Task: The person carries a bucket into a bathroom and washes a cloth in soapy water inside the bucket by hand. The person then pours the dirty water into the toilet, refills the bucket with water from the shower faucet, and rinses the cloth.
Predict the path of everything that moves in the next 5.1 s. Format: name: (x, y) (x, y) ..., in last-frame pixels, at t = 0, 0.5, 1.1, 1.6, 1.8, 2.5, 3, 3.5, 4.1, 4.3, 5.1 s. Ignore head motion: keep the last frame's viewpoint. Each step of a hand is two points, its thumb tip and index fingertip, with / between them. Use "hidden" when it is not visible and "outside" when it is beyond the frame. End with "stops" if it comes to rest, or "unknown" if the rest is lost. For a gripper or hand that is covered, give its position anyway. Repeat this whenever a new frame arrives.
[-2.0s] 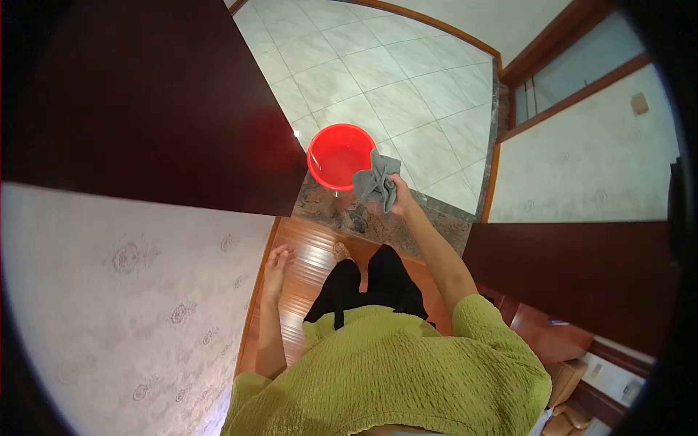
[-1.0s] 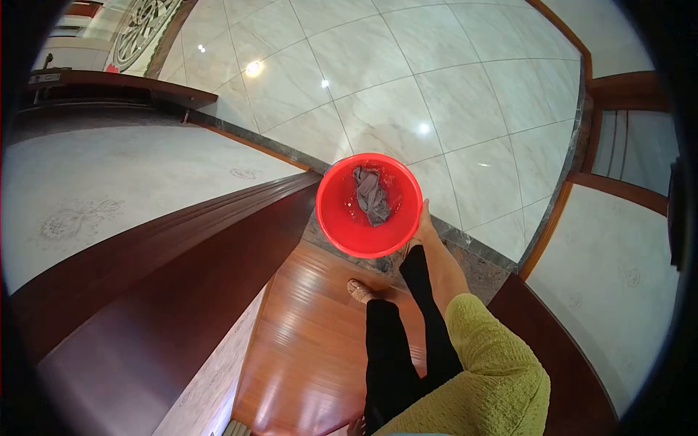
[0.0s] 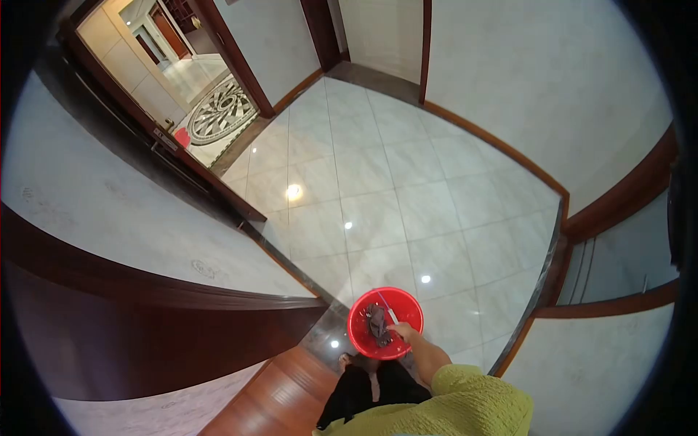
red plastic bucket: (385, 324) (448, 288) (436, 171) (342, 115) (308, 99) (230, 101) (211, 99) (219, 78) (247, 56) (255, 49) (286, 24)
gray cloth: (377, 324) (451, 305) (445, 205) (355, 139) (323, 124) (246, 116) (222, 113) (226, 90) (252, 67) (259, 59) (287, 31)
left hand: (320, 394)/(322, 397) (320, 318)/(323, 322) (256, 182)/(258, 184) (261, 207)/(263, 210) (237, 176)/(238, 177) (208, 146)/(210, 147) (178, 130)/(180, 132) (167, 113)/(168, 114) (191, 78)/(192, 79) (202, 57)/(203, 59) (252, 34)/(252, 35)
right hand: (387, 327)/(394, 331) (458, 284)/(462, 285) (439, 168)/(443, 166) (343, 104)/(347, 101) (306, 86)/(309, 83) (222, 91)/(223, 89) (206, 89)/(208, 87) (213, 70)/(213, 70) (244, 47)/(243, 47) (253, 41)/(252, 40) (284, 16)/(284, 16)

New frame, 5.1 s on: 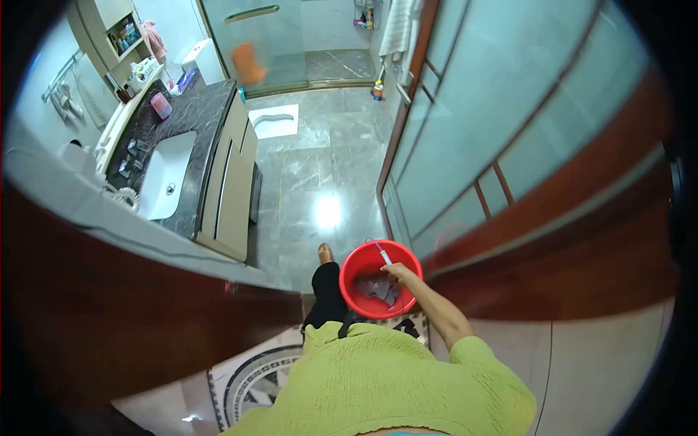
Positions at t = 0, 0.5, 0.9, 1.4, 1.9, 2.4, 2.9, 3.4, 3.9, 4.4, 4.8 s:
red plastic bucket: (381, 279) (355, 177) (338, 126) (317, 107) (302, 109) (304, 111) (307, 121) (313, 133) (306, 117) stops
gray cloth: (377, 288) (348, 180) (334, 131) (312, 108) (298, 106) (298, 103) (298, 103) (303, 125) (309, 125) (300, 98) (306, 127)
left hand: (305, 368)/(308, 370) (273, 175)/(275, 178) (275, 169)/(277, 173) (278, 155)/(280, 159) (286, 100)/(287, 103) (308, 112)/(307, 117) (300, 118)/(302, 120) (298, 134)/(300, 134) (299, 106)/(296, 105) (297, 104)/(297, 104) (309, 130)/(307, 132)
right hand: (381, 268)/(387, 271) (353, 157)/(356, 162) (331, 108)/(331, 111) (312, 93)/(313, 94) (301, 96)/(304, 98) (308, 99)/(305, 102) (317, 101)/(318, 102) (305, 130)/(307, 129) (309, 127)/(308, 128) (304, 95)/(302, 97) (313, 129)/(311, 130)

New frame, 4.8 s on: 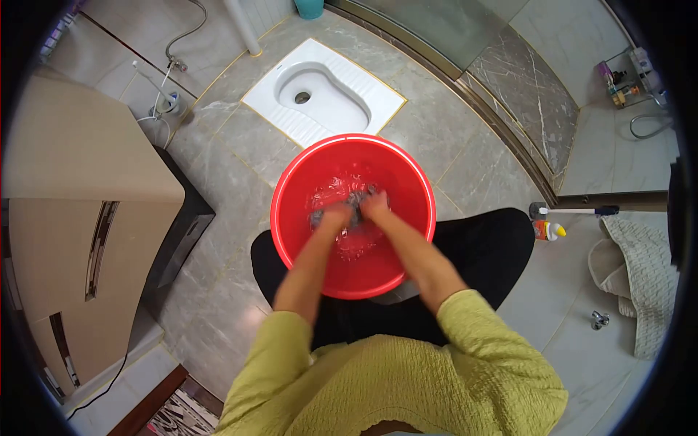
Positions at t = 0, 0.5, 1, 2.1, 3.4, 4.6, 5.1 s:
gray cloth: (350, 210) (346, 217) (343, 193) (354, 213) (338, 226) (347, 224) (353, 205)
left hand: (347, 226)/(345, 218) (352, 203)/(354, 205) (319, 177)/(325, 170) (331, 200)/(348, 196) (328, 199)/(338, 197) (293, 199)/(306, 194) (342, 240)/(342, 225)
right hand: (366, 214)/(365, 206) (373, 224)/(372, 210) (354, 207)/(349, 200) (365, 186)/(347, 191) (338, 208)/(338, 210) (384, 201)/(367, 198) (373, 201)/(371, 179)

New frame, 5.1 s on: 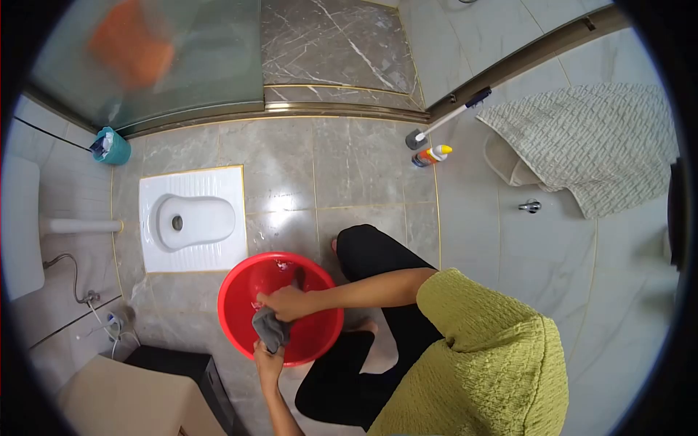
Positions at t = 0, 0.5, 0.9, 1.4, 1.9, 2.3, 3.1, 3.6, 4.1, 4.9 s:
gray cloth: (269, 327) (287, 359) (269, 381) (253, 396) (255, 398) (225, 415) (291, 353) (273, 325) (251, 303) (266, 305)
left hand: (284, 345)/(276, 337) (299, 373)/(278, 375) (293, 389)/(272, 387) (286, 399)/(270, 388) (282, 402)/(264, 392) (256, 423)/(238, 414) (280, 426)/(265, 420) (264, 322)/(269, 313) (250, 303)/(252, 295) (252, 315)/(255, 304)
right hand: (276, 314)/(264, 302) (319, 343)/(302, 330) (77, 396)/(94, 393) unknown

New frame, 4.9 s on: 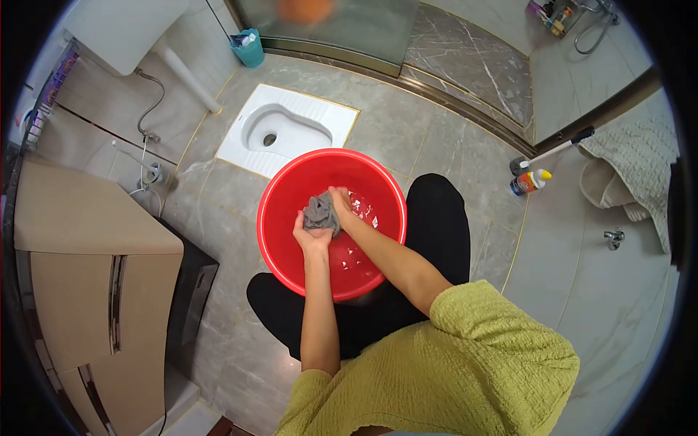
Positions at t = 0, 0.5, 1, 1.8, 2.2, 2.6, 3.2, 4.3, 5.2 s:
gray cloth: (321, 214) (326, 208) (323, 213) (319, 220) (316, 222) (320, 225) (320, 224) (346, 204) (350, 197)
left hand: (301, 210)/(311, 202) (320, 211)/(327, 206) (305, 210)/(324, 199) (312, 215)/(321, 207) (306, 218)/(315, 210) (306, 222)/(316, 214) (304, 222)/(316, 217) (283, 229)/(280, 221) (280, 255)/(273, 242)
right hand: (329, 188)/(327, 192) (324, 191)/(331, 189) (319, 209)/(324, 205) (323, 212)/(327, 211) (310, 209)/(319, 209) (314, 211)/(318, 206) (312, 199)/(317, 200) (369, 209)/(370, 205) (356, 187)/(352, 182)

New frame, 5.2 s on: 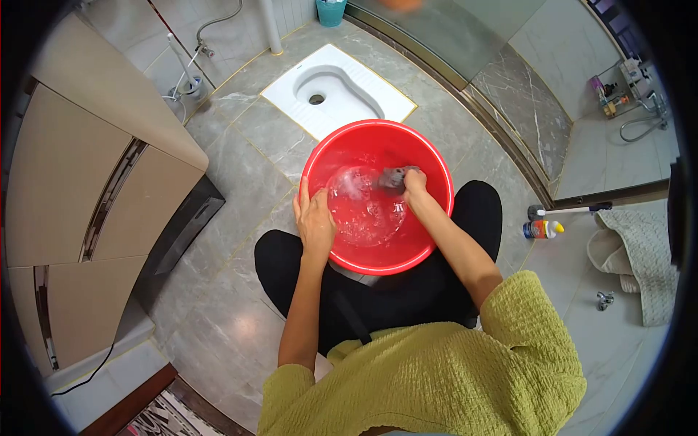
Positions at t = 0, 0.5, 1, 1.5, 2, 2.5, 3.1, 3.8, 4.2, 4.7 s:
gray cloth: (395, 179) (335, 183) (401, 194) (388, 177) (347, 226) (366, 209) (380, 186) (390, 190) (376, 183) (372, 194)
left hand: (325, 207)/(324, 190) (324, 203)/(326, 184) (325, 205)/(328, 188) (324, 203)/(327, 187) (325, 205)/(329, 186) (332, 207)/(332, 190) (339, 187)/(328, 183) (355, 190)/(374, 191) (367, 188)/(377, 188) (363, 191)/(380, 186)
right hand: (405, 171)/(403, 166) (323, 211)/(320, 197) (411, 197)/(408, 189) (393, 201)/(391, 191) (332, 215)/(328, 216) (367, 211)/(367, 212) (398, 178)/(392, 179) (397, 182)/(392, 183) (386, 147)/(384, 151) (371, 165)/(359, 168)

